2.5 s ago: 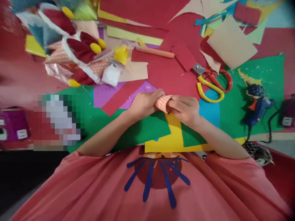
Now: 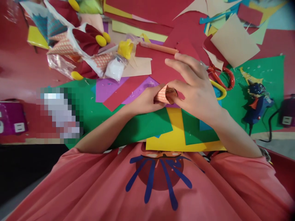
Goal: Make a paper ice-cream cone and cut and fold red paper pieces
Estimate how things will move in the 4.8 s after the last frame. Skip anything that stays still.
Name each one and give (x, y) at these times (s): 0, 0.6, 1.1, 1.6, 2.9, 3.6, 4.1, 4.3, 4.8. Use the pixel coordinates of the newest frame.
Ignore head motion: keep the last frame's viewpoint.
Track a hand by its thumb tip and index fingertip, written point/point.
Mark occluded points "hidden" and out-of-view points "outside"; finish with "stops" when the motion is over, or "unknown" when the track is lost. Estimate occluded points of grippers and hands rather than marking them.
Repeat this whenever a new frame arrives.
orange checkered paper cone: (164, 95) (162, 91) (162, 88) (162, 88) (164, 93) (162, 87) (161, 86) (159, 82) (160, 87)
left hand: (167, 103)/(170, 94) (171, 101)/(169, 88) (171, 97)/(169, 81) (169, 97)/(170, 88) (171, 102)/(168, 89) (168, 98)/(169, 81) (167, 94)/(164, 82) (165, 91)/(161, 78) (164, 91)/(163, 81)
right hand: (169, 89)/(166, 91) (161, 85)/(164, 91) (168, 81)/(164, 90) unknown

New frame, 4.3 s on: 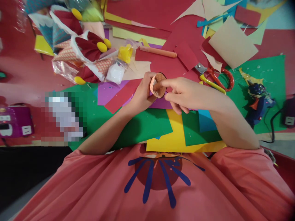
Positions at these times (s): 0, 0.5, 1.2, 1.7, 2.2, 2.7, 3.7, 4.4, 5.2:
orange checkered paper cone: (158, 85) (159, 89) (154, 83) (157, 95) (155, 90) (155, 87) (155, 85) (153, 91) (154, 91)
left hand: (163, 94)/(160, 80) (162, 93)/(162, 84) (162, 91)/(155, 80) (167, 99)/(161, 93) (163, 92)/(160, 88) (164, 93)/(157, 85) (155, 86)/(153, 80) (168, 95)/(157, 88) (163, 92)/(160, 89)
right hand: (163, 96)/(155, 98) (163, 93)/(161, 94) (155, 88)/(156, 98) (159, 100)/(160, 99) (158, 91)/(156, 93) (160, 84)/(156, 80) (154, 88)/(157, 93) (160, 92)/(154, 94) (158, 92)/(158, 94)

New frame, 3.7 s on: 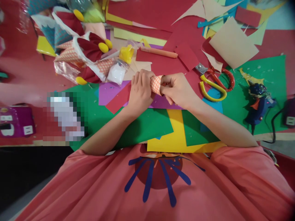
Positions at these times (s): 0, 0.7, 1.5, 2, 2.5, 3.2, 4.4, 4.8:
orange checkered paper cone: (156, 85) (154, 91) (155, 91) (156, 91) (155, 89) (157, 93) (154, 86) (155, 90)
left hand: (156, 86)/(154, 80) (169, 95)/(158, 88) (164, 93)/(160, 89) (163, 92)/(159, 88) (159, 89)/(157, 86) (168, 97)/(161, 90) (166, 92)/(157, 88) (165, 95)/(156, 92)
right hand: (155, 88)/(158, 93) (161, 92)/(155, 94) (159, 92)/(159, 94) (159, 97)/(156, 100) (157, 94)/(154, 98) (162, 95)/(158, 96) (158, 93)/(157, 94) (160, 103)/(159, 100)

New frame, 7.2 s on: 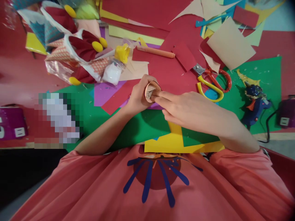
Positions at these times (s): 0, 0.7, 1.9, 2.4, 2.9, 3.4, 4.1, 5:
orange checkered paper cone: (151, 91) (151, 91) (149, 92) (147, 81) (143, 70) (139, 78) stops
beige paper roll: (231, 44) (231, 44) (227, 41) (224, 41) (181, 80) (173, 92) (190, 92) (186, 100)
torn beige paper piece: hidden hidden hidden hidden hidden hidden (155, 89) (160, 99)
left hand: (162, 96)/(157, 89) (161, 95)/(157, 87) (165, 98)/(156, 90) (152, 87)/(149, 74) (142, 80)/(144, 57) (163, 91)/(155, 94) (140, 71)/(137, 79) (166, 91)/(151, 101)
right hand: (166, 109)/(159, 104) (162, 103)/(153, 97) (223, 56)/(235, 55) (206, 69)/(213, 43) (185, 83)/(174, 83) (181, 95)/(170, 91) (195, 79)/(186, 83) (191, 84)/(180, 89)

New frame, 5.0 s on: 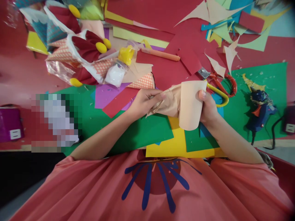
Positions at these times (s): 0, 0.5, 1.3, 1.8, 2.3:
beige paper roll: (192, 105) (196, 101) (197, 101) (222, 84) (241, 41)
left hand: (172, 95)/(154, 105) (169, 90)/(157, 104) (173, 103)/(161, 105) (171, 97)/(163, 99) (166, 92)/(157, 97)
right hand: (198, 89)/(185, 93) (205, 85)/(191, 86) (211, 78)/(194, 83) (244, 59)/(220, 58) (194, 79)/(191, 66)

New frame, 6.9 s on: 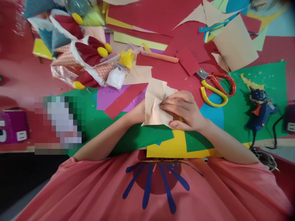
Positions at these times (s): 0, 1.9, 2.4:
torn beige paper piece: (158, 103) (160, 99) (162, 98)
right hand: (168, 125)/(158, 109) (162, 115)/(160, 110) (163, 111)/(157, 108)

